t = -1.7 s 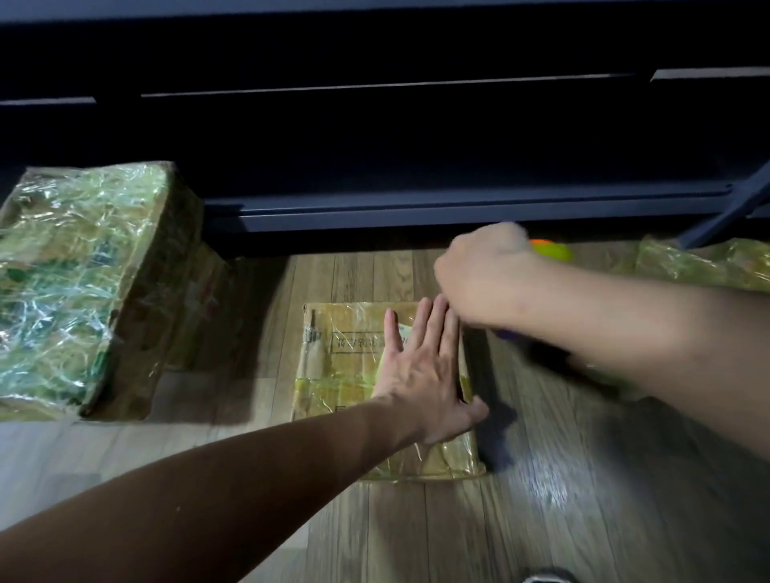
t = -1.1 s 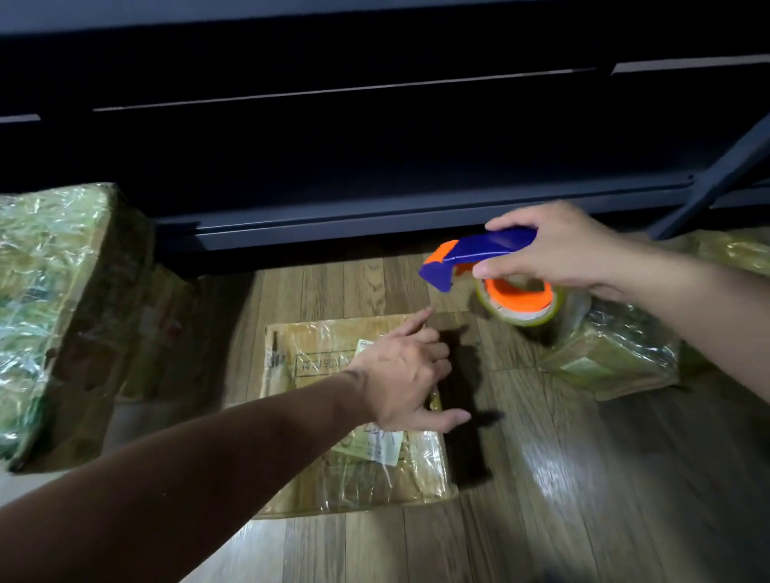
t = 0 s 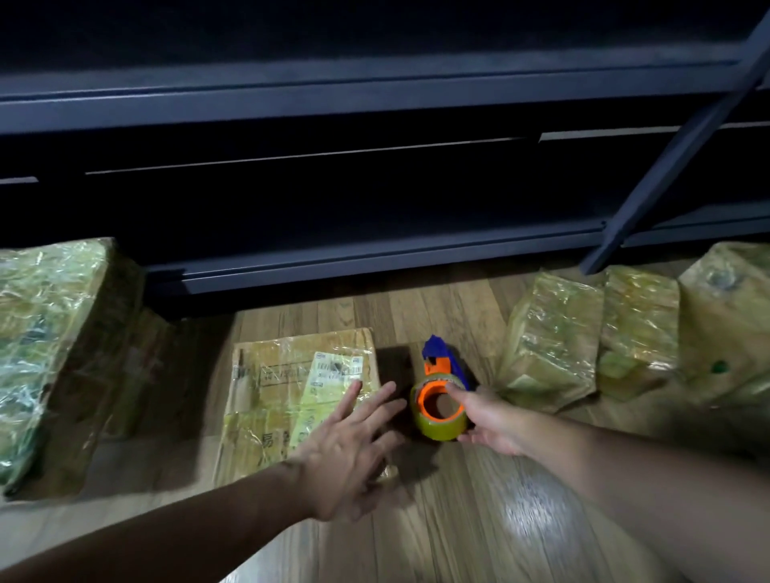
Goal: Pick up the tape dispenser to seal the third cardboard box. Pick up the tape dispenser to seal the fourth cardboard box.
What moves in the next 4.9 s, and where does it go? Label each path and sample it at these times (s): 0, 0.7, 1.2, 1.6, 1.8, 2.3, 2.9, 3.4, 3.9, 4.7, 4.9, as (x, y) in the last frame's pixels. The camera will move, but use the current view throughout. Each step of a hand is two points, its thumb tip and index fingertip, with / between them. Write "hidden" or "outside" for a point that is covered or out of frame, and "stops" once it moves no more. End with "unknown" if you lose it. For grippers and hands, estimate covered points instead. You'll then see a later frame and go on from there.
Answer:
medium taped cardboard box with long label: (303, 415) (220, 350) (206, 351) stops
small taped cardboard box with white label: (553, 340) (553, 340) (549, 344) (548, 341) (538, 306) (348, 298) (334, 353) (339, 384) (349, 373) (346, 365) (346, 365)
left hand: (389, 488)/(399, 427) (298, 403)/(300, 357) (281, 416)/(282, 361) (288, 425)/(284, 373) (299, 423)/(293, 370) (328, 287)/(348, 301) (324, 349)/(328, 349) (342, 366)/(279, 345) (362, 370)/(318, 345) (379, 371)/(345, 332) (379, 368)/(345, 332)
right hand: (443, 380)/(451, 398) (480, 330)/(497, 321) (512, 317)/(581, 290) (515, 324)/(557, 308) (499, 297)/(534, 270) (380, 283)/(385, 261) (336, 341)/(372, 306) (348, 367)/(380, 336) (372, 374)/(392, 340) (596, 293)/(681, 289) (587, 311)/(673, 306)

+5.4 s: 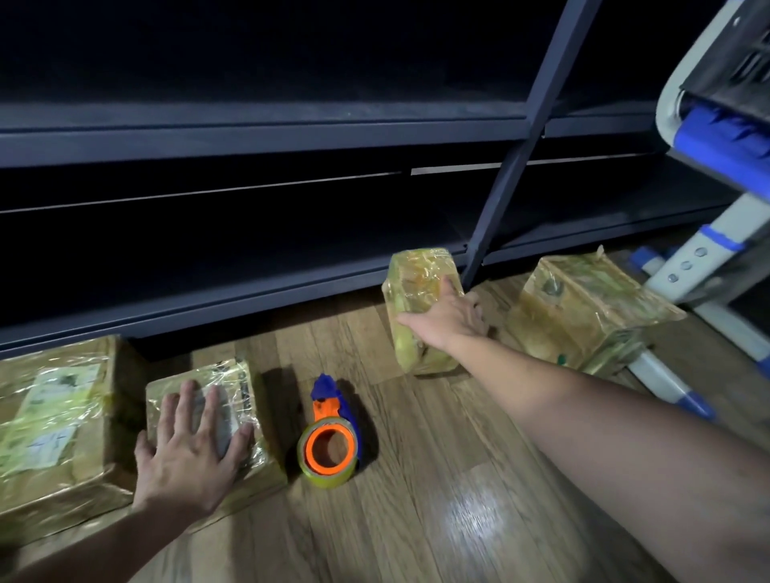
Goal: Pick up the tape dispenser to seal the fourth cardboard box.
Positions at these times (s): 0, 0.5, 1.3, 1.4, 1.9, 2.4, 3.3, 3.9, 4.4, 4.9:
small taped cardboard box with white label: (214, 435) (214, 435) (214, 435) (214, 435) (214, 435) (214, 435) (214, 435) (214, 435) (214, 435) (220, 419)
small taped cardboard box with yellow-green label: (423, 308) (386, 314) (366, 361) stops
brown taped cardboard box with green leaf mark: (587, 315) (587, 315) (587, 315) (587, 315) (585, 311) (579, 309) (534, 306) (471, 328) (445, 327) (445, 327)
left hand: (246, 423)/(210, 383) (224, 416)/(192, 376) (271, 397)/(245, 365) (285, 400)/(257, 370) (286, 397)/(253, 360) (282, 401)/(250, 357) (275, 407)/(249, 358) (248, 439)/(207, 384) (233, 467)/(213, 401) (171, 477)/(134, 441)
right hand: (397, 316)/(447, 277) (401, 304)/(395, 309) (384, 337)/(397, 339) (404, 320)/(416, 313) (575, 291)/(575, 293) (559, 299)/(548, 304) (494, 290)/(534, 239) (497, 338)/(501, 359) (343, 392)/(353, 378) (224, 435)/(266, 407)

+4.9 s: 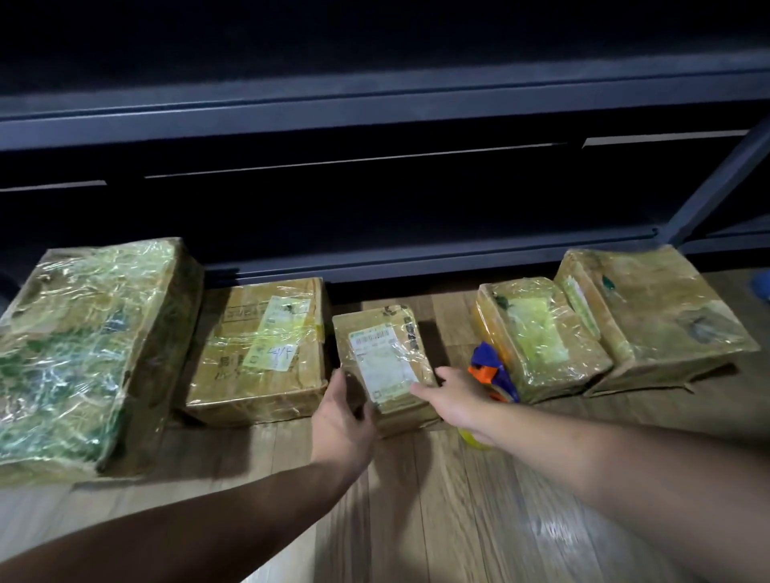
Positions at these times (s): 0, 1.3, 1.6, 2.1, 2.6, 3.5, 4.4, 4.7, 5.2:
blue and orange tape dispenser: (490, 382) (490, 382) (490, 382) (490, 382) (490, 382) (489, 411) (396, 344) (388, 349) (384, 354)
small taped cardboard box with white label: (385, 364) (394, 369) (394, 367) (393, 369) (393, 369) (394, 359) (407, 383) stops
left hand: (367, 401)/(338, 366) (378, 383)/(361, 358) (368, 365)/(382, 375) (370, 367)/(370, 377) (374, 387)/(381, 372) (377, 368)/(362, 352) (418, 408)/(391, 382) (415, 414)/(371, 356) (399, 420)/(370, 325)
right hand: (408, 378)/(435, 362) (401, 363)/(423, 363) (412, 360)/(424, 394) (408, 365)/(431, 386) (421, 378)/(419, 369) (510, 448)/(493, 427) (404, 339)/(361, 326) (375, 365)/(353, 343) (368, 369)/(359, 357)

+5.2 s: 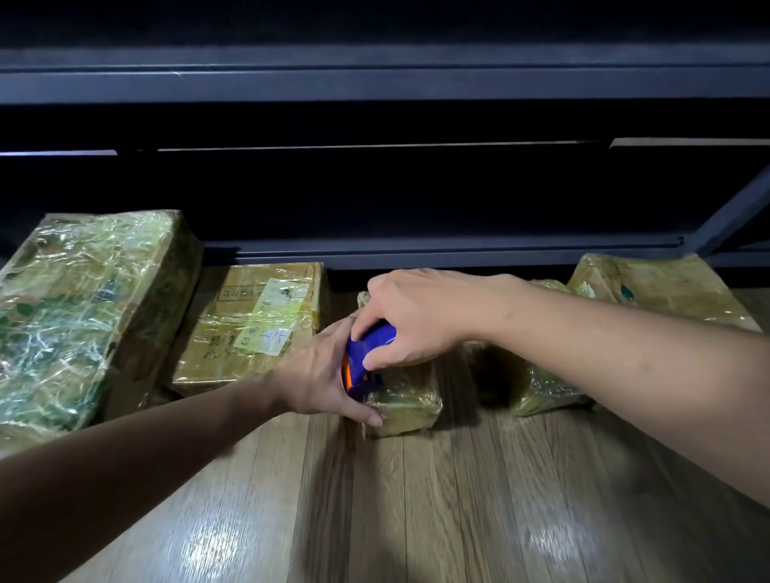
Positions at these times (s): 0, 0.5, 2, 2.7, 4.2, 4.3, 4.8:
blue and orange tape dispenser: (375, 346) (394, 345) (460, 344) (452, 363) (386, 378) (389, 378) (393, 377)
small taped cardboard box with white label: (403, 385) (401, 380) (387, 350) (374, 344) (389, 396) stops
left hand: (387, 417)/(367, 316) (386, 417)/(378, 312) (417, 416)/(403, 326) (395, 406)/(386, 337) (379, 448)/(317, 352) (380, 454)/(327, 341) (378, 453)/(378, 337)
right hand: (356, 361)/(348, 347) (387, 351)/(366, 328) (489, 364)/(450, 323) (471, 403)/(472, 371) (390, 396)/(375, 358) (391, 400)/(376, 361) (398, 395)/(374, 365)

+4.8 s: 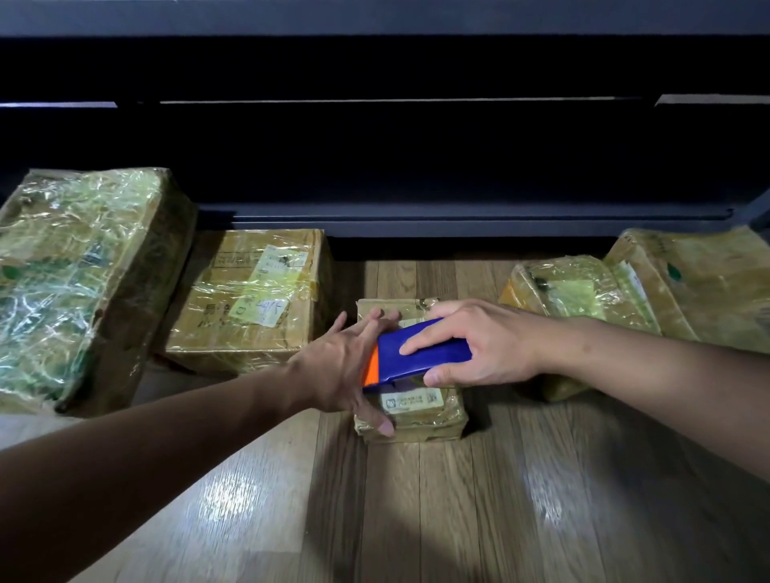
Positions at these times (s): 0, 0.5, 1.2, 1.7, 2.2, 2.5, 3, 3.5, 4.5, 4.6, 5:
blue and orange tape dispenser: (417, 355) (506, 355) (442, 355) (430, 356) (397, 350) (379, 348) (359, 350) (419, 351) (434, 359) (434, 357) (411, 359)
small taped cardboard box with white label: (409, 375) (411, 367) (387, 363) (386, 364) (378, 382) (371, 379) (361, 374) (352, 356) (344, 337) (345, 337) (399, 369)
left hand: (397, 428)/(397, 309) (404, 432)/(396, 315) (402, 417)/(366, 341) (387, 431)/(353, 338) (395, 397)/(384, 315) (372, 387)/(364, 315) (346, 400)/(346, 311) (392, 434)/(350, 311) (405, 396)/(366, 298) (397, 391)/(368, 291) (368, 381)/(349, 314)
right hand: (421, 372)/(395, 340) (528, 369)/(481, 339) (465, 348)/(408, 319) (445, 364)/(397, 322) (414, 349)/(355, 316) (395, 348)/(340, 314) (380, 353)/(322, 318) (434, 353)/(381, 320) (442, 373)/(404, 332) (439, 373)/(402, 328) (431, 355)/(372, 321)

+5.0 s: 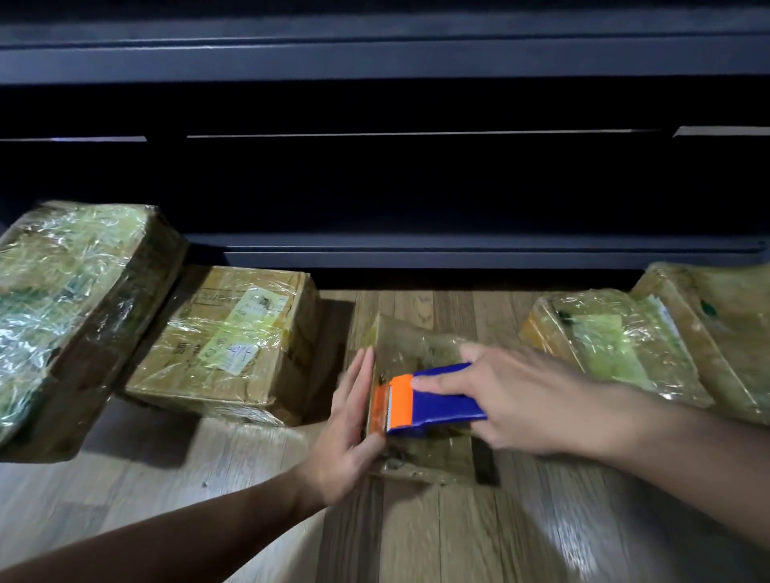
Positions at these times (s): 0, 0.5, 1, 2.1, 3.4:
blue and orange tape dispenser: (436, 400) (409, 414) (479, 406) (470, 389) (394, 385)
small taped cardboard box with white label: (421, 409) (413, 416) (411, 409) (387, 390) (354, 372)
left hand: (388, 421)/(369, 348) (419, 487)/(372, 356) (417, 493)/(373, 358) (437, 456)/(399, 363) (405, 463)/(347, 326)
right hand: (457, 396)/(395, 360) (440, 407)/(375, 379) (488, 421)/(436, 370) (477, 396)/(425, 359) (400, 387)/(351, 348)

